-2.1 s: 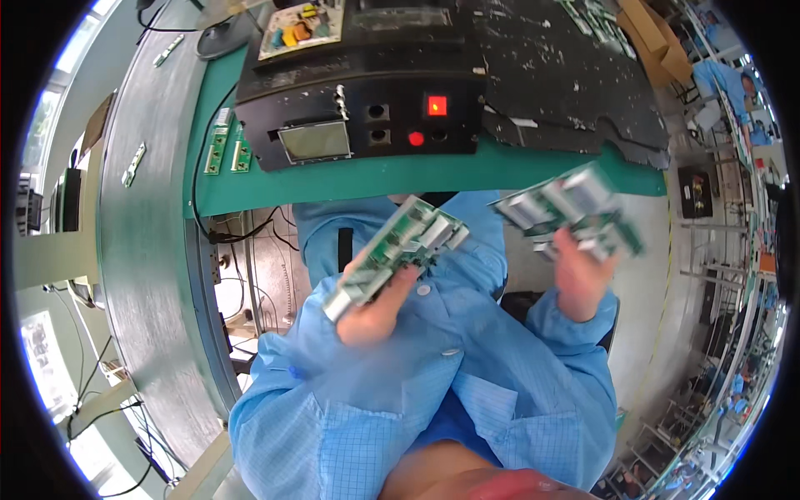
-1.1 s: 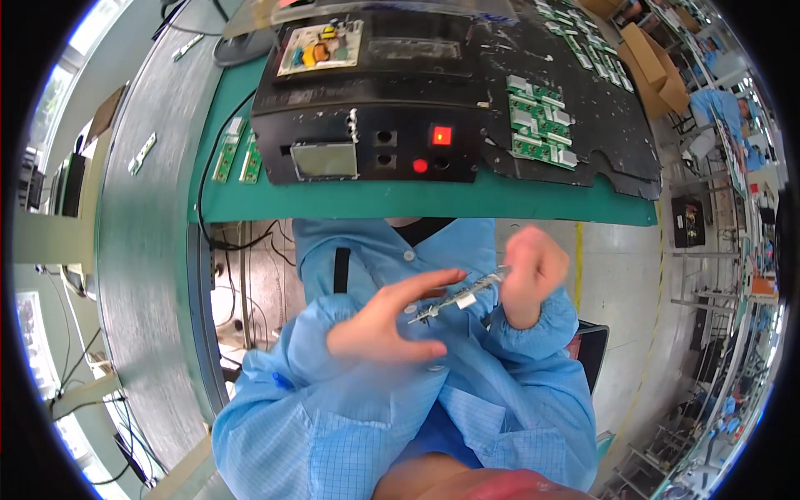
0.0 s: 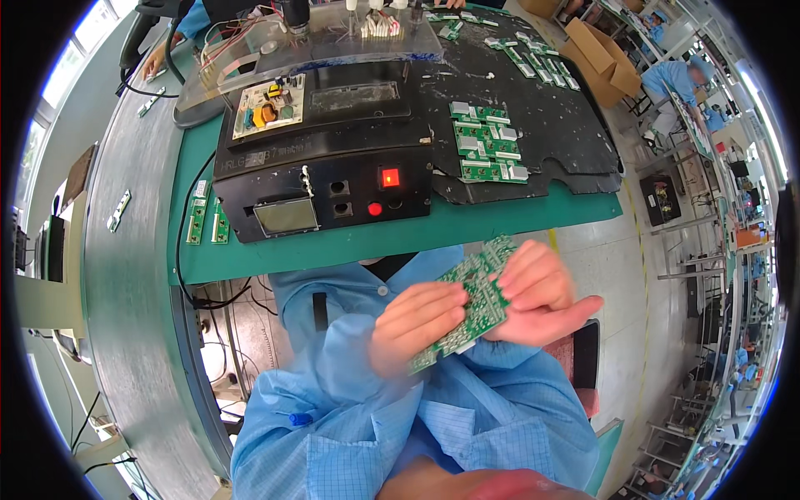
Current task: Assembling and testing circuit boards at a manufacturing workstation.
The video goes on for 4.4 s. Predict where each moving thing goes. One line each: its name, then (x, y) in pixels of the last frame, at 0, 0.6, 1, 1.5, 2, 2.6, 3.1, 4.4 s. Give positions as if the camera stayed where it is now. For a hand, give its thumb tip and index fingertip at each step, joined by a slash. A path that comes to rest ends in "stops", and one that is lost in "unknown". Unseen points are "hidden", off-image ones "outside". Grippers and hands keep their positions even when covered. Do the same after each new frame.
green circuit board panel, snapped down to one board: (465, 304) (428, 245) (440, 293) (445, 333) (443, 339) (446, 335) (405, 286) (395, 349)
narrow green circuit board: hidden hidden hidden hidden hidden hidden (582, 175) (570, 144)
left hand: (457, 336)/(460, 306) (430, 247)/(420, 231) (438, 314)/(440, 297) (450, 363)/(451, 358) (449, 371)/(453, 361) (446, 364)/(450, 348) (416, 291)/(410, 270) (318, 439)/(409, 364)
right hand: (599, 311)/(513, 308) (531, 78)/(538, 91) (530, 308)/(445, 288) (565, 399)/(478, 352) (552, 403)/(484, 355) (538, 372)/(486, 338) (642, 139)/(579, 158) (496, 409)/(430, 373)

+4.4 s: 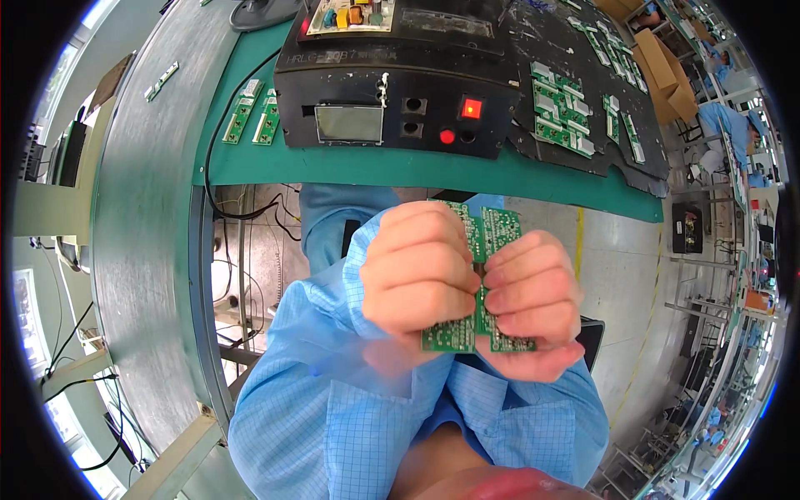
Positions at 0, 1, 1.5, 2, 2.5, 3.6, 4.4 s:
green circuit board panel, snapped down to one board: (472, 278) (575, 246) (636, 234) (599, 121) (586, 110) hidden (556, 75)
green circuit board panel, snapped down to one board: (561, 110) (561, 110) (561, 110) (561, 110) hidden (558, 140) (561, 266)
narrow green circuit board: hidden hidden (620, 229) (667, 139) (625, 127) hidden (639, 134)
left hand: (361, 374)/(475, 300) (422, 333)/(479, 289) (575, 248)/(582, 223) (563, 43)/(596, 108) (594, 74)/(587, 75) (559, 182)/(561, 175) (531, 294)/(558, 261)
right hand: (564, 365)/(497, 315) (616, 390)/(525, 302) (693, 280)/(639, 228) (715, 133)/(675, 119) (641, 86)/(640, 99) (573, 97)/(573, 92) (678, 243)/(612, 270)

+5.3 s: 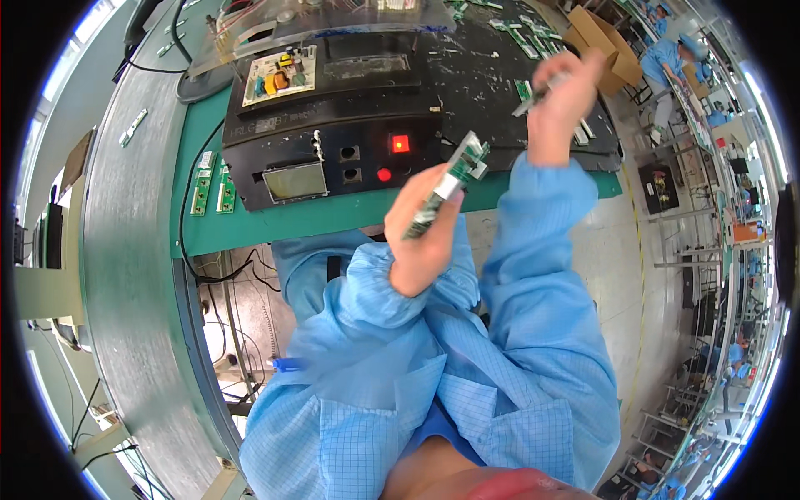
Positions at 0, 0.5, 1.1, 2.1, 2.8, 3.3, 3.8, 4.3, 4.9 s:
green circuit board panel, snapped down to one board: (448, 185) (409, 184) (466, 318) (356, 207) (393, 269) (451, 269) (495, 272) (354, 188) (383, 168)
narrow green circuit board: hidden hidden hidden (473, 97) (447, 86) stops
narrow green circuit board: hidden hidden hidden hidden hidden hidden hidden (586, 128) (545, 103)
left hand: (457, 194)/(449, 170) (424, 188)/(420, 173) (478, 324)/(491, 320) (390, 189)/(382, 167) (336, 303)/(395, 238) (312, 400)/(422, 242) (285, 366)/(448, 234) (214, 173)/(357, 173) (376, 141)/(390, 132)
right hand: (595, 56)/(548, 72) (521, 49)/(488, 53) (618, 363)/(511, 325) (485, 63)/(470, 71) (461, 289)/(411, 255) (591, 331)/(467, 273) (582, 306)/(515, 259) (661, 120)/(575, 96) (473, 87)/(464, 69)

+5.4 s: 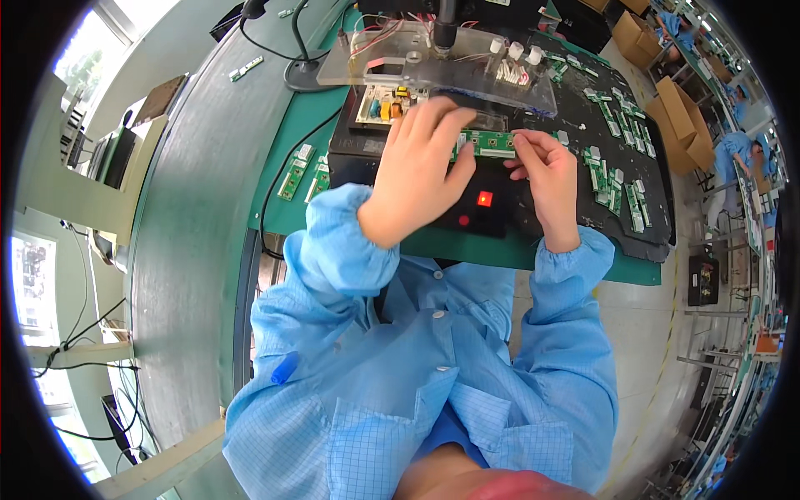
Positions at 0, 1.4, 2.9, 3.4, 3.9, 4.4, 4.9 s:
green circuit board panel, snapped down to one board: (481, 144) (467, 115) stops
red-handled clamp lever with clear press plate: (440, 65) (440, 65) (441, 60) (452, 91) (442, 106) stops
left hand: (472, 152)/(474, 121) (466, 159)/(456, 121) outside (422, 11)/outside (435, 87)/(475, 70) (442, 85)/(484, 76) (462, 89)/(480, 78)
right hand: (513, 137)/(506, 132) (481, 158)/(484, 126) (510, 165)/(506, 152) (554, 184)/(548, 173) (525, 134)/(526, 93) (503, 121)/(529, 57) (485, 125)/(499, 64)

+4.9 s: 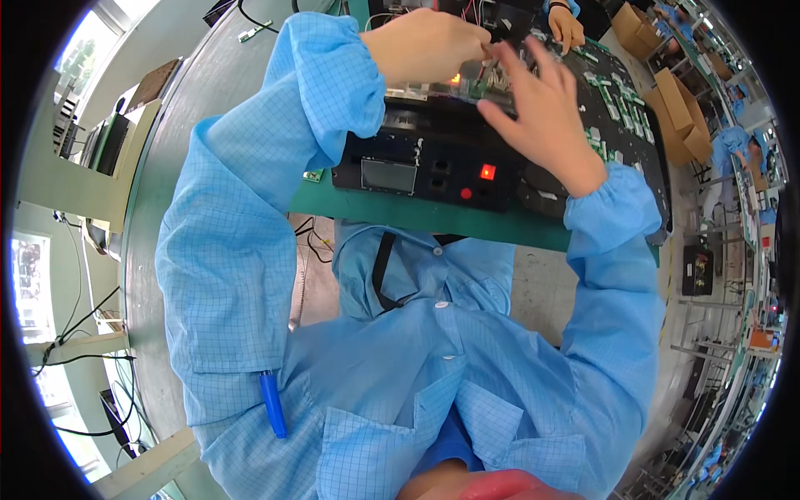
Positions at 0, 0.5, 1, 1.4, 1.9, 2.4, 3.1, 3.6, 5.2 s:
left hand: (465, 63)/(483, 53) (453, 47)/(473, 47) (446, 51)/(455, 48) (455, 48)/(466, 41) (464, 57)/(477, 54) (451, 26)/(470, 25) (468, 62)/(473, 56) (453, 61)/(456, 49) (513, 112)/(520, 63)
right hand: (488, 99)/(503, 39) (487, 99)/(515, 45) (479, 91)/(504, 39) (488, 91)/(512, 39) (498, 103)/(514, 46) (510, 73)/(535, 28) (495, 91)/(526, 22) (481, 94)/(508, 32) (505, 19)/(525, 34)

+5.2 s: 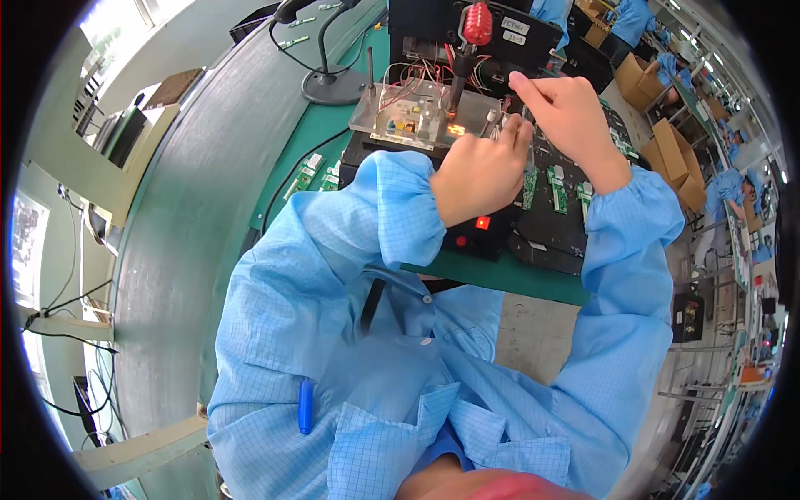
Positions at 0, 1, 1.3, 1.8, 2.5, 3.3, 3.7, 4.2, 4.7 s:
green circuit board panel, snapped down to one board: hidden (462, 134) (462, 134) (462, 134) (462, 134) (482, 163) (289, 46) (356, 14) (261, 137)
red-handled clamp lever with clear press plate: (448, 119) (448, 119) (448, 119) (448, 119) (440, 108) (457, 89) stops
left hand: (512, 167)/(522, 121) (523, 177)/(524, 142) (523, 180)/(520, 149) (523, 182)/(514, 160) (522, 206)/(520, 190) (467, 169)/(471, 160) (296, 43)/(297, 42) (349, 11)/(354, 10) (258, 132)/(261, 125)
right hand: (513, 79)/(530, 94) (495, 100)/(506, 108) (492, 99)/(508, 113) (498, 99)/(506, 112) (503, 49)/(502, 23) (609, 148)/(616, 135) (554, 262)/(552, 252) (545, 269)/(543, 257) (551, 268)/(547, 258)

